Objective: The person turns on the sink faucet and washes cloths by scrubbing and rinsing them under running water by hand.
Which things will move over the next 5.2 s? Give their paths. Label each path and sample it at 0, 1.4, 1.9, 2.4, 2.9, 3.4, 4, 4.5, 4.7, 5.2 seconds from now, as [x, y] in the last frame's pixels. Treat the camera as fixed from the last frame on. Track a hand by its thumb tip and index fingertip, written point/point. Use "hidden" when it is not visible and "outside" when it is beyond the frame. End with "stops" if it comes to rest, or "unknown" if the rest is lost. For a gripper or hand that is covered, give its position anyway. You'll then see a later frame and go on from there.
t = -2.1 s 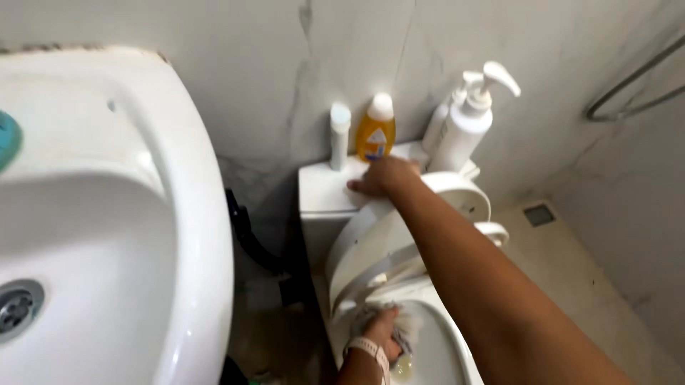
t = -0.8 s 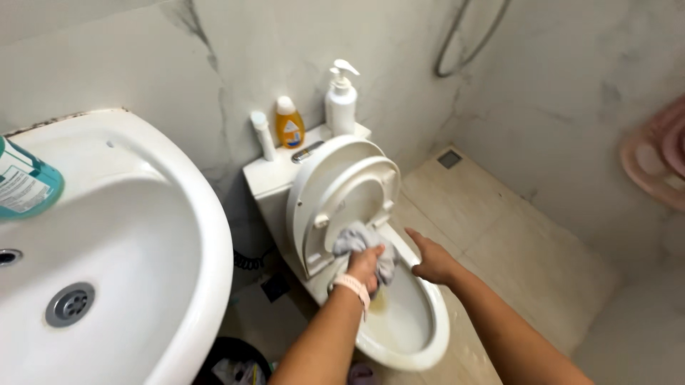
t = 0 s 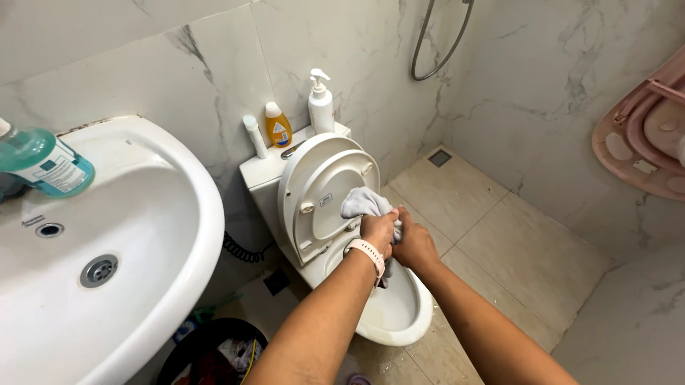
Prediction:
grey and pink cloth diaper: [372, 214] [131, 90] [290, 165] [230, 209] stops
chrome cross faucet handle: hidden [228, 27] [228, 27] [228, 27] [247, 66] [263, 68] [250, 63] stops
left hand: [396, 209]/[389, 210] [277, 72]/[279, 72] [278, 168]/[285, 175] [275, 165]/[265, 162] [281, 141]/[279, 139] [281, 139]/[284, 135] [276, 153]/[278, 150] [255, 157]/[274, 166] [238, 150]/[250, 156] [126, 100]/[142, 104]
right hand: [385, 248]/[402, 206] [299, 114]/[293, 84] [290, 198]/[289, 177] [282, 83]/[293, 68] [264, 76]/[283, 80] [275, 77]/[286, 75] [268, 81]/[277, 60] [282, 157]/[277, 166] [261, 155]/[256, 158] [130, 80]/[145, 94]

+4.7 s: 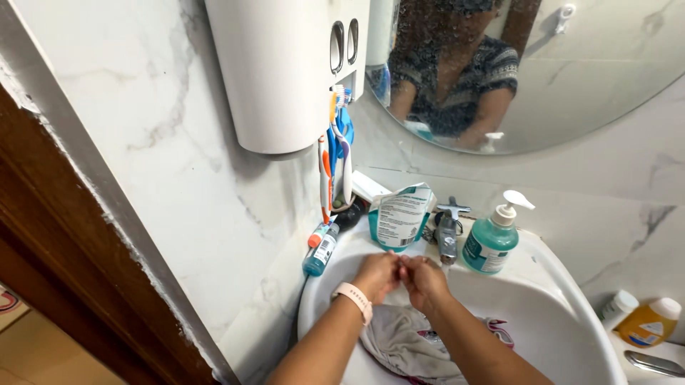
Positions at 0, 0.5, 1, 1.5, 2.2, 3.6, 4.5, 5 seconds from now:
grey and pink cloth diaper: [412, 344] [412, 344] [412, 344] [412, 344] [412, 344] [451, 339] [424, 341] [419, 336]
left hand: [393, 251]/[402, 260] [332, 201]/[338, 204] [333, 197]/[338, 199] [338, 198]/[341, 197] [362, 232]/[369, 227] [416, 348]/[418, 333] [404, 343]/[393, 320] [389, 310]/[386, 311]
right hand: [408, 259]/[403, 260] [337, 187]/[339, 196] [334, 198]/[338, 199] [335, 190]/[339, 199] [356, 236]/[361, 230] [476, 316]/[477, 322] [403, 298]/[417, 288] [409, 301]/[416, 297]

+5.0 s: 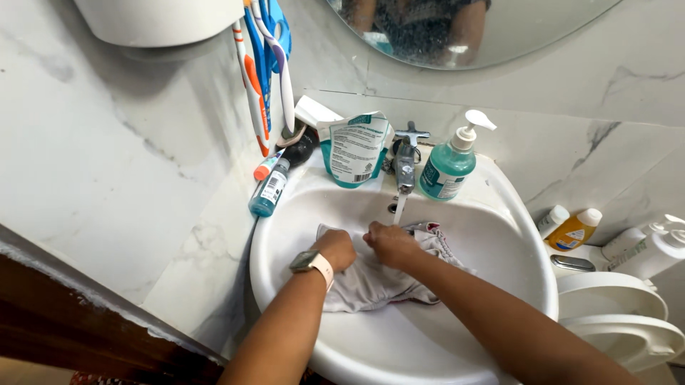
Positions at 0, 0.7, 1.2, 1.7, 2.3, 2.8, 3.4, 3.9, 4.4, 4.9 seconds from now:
grey and pink cloth diaper: [377, 278] [378, 278] [394, 270] [409, 263] [398, 272] [387, 268] [397, 271] [407, 264] [393, 266] [388, 273]
left hand: [348, 253]/[345, 254] [350, 272]/[347, 266] [353, 272]/[348, 262] [350, 263]/[350, 259] [361, 247]/[358, 248] [360, 232]/[353, 234] [373, 248]/[374, 239] [374, 269]/[385, 266] [353, 253]/[353, 250] [375, 267]/[368, 260]
right hand: [368, 242]/[375, 238] [399, 265]/[399, 253] [386, 273]/[386, 266] [373, 279]/[375, 279] [408, 262]/[416, 247] [377, 266]/[381, 247] [409, 263]/[417, 244] [434, 242]/[434, 235] [444, 279]/[449, 273] [408, 258]/[403, 254]

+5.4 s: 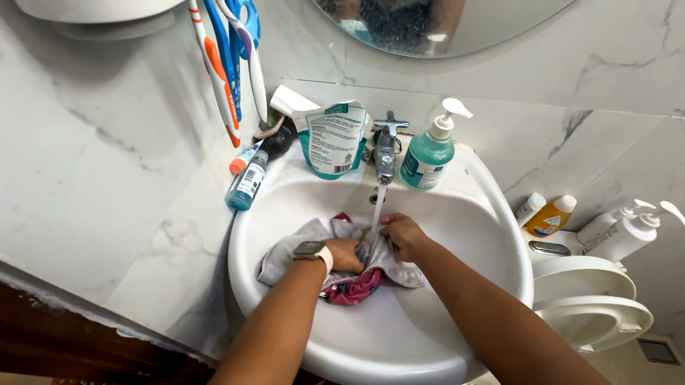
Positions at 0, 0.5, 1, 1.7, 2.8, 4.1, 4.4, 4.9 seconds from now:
left hand: [361, 271]/[357, 251] [372, 266]/[355, 244] [365, 261]/[357, 271] [366, 262]/[356, 266] [365, 269]/[356, 270] [358, 262]/[344, 260] [355, 266]/[342, 261] [346, 253]/[338, 250]
right hand: [383, 232]/[381, 222] [375, 246]/[377, 251] [371, 245]/[384, 243] [367, 245]/[378, 246] [372, 244]/[374, 239] [385, 237]/[365, 225] [376, 235]/[367, 230] [396, 247]/[402, 244]

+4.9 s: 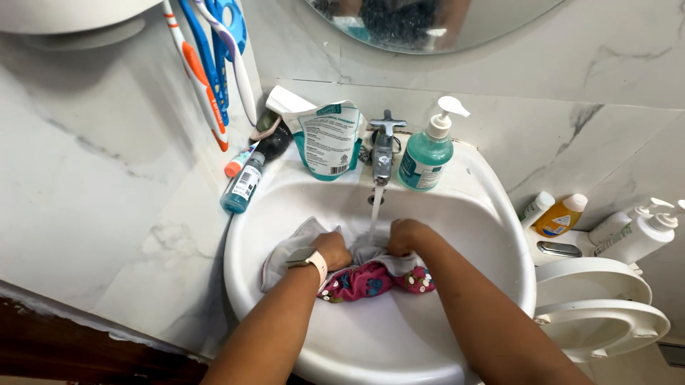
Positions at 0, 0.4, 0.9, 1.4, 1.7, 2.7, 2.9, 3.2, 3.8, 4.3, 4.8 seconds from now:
grey and pink cloth diaper: [355, 272] [360, 274] [353, 271] [352, 273] [357, 288] [378, 301] [373, 299] [379, 300] [373, 296] [357, 257] [354, 260]
small green soap piece: hidden [344, 238] [264, 124] stops
left hand: [346, 255]/[337, 252] [342, 219]/[348, 226] [340, 243]/[335, 230] [342, 299]/[308, 261] [350, 300]/[321, 292] [383, 293]/[392, 286] [381, 293]/[390, 283] [385, 296]/[395, 286] [366, 277]/[366, 271] [333, 321]/[322, 258] [323, 299]/[325, 294]
right hand: [397, 248]/[403, 245] [378, 217]/[381, 216] [360, 242]/[358, 242] [369, 247]/[371, 247] [359, 264]/[362, 260] [381, 254]/[367, 250] [384, 251]/[370, 246] [386, 246]/[380, 241] [369, 254]/[369, 254] [351, 288]/[352, 275] [367, 269]/[368, 256]

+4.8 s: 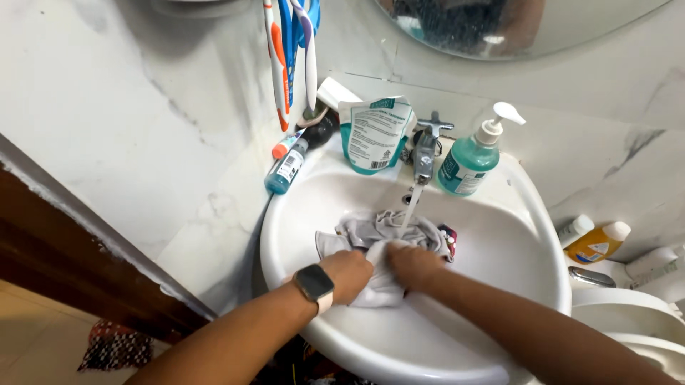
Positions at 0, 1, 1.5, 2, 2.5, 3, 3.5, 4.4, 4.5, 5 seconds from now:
grey and pink cloth diaper: [383, 257] [393, 310] [403, 311] [407, 306] [392, 298] [393, 293] [394, 282] [372, 261] [371, 262] [375, 257]
left hand: [352, 290]/[354, 286] [407, 295]/[405, 276] [410, 298]/[405, 293] [399, 286]/[387, 279] [402, 270]/[412, 267] [395, 265]/[399, 270] [386, 276]/[386, 262] [355, 241]/[358, 232] [360, 252]/[366, 239] [344, 208]/[341, 206]
right hand: [395, 267]/[397, 256] [417, 322]/[421, 323] [426, 272]/[410, 263] [438, 263]/[428, 256] [418, 254]/[410, 250] [423, 249]/[422, 249] [424, 254]/[423, 246] [428, 239]/[421, 237] [421, 254]/[400, 245] [417, 257]/[408, 246]

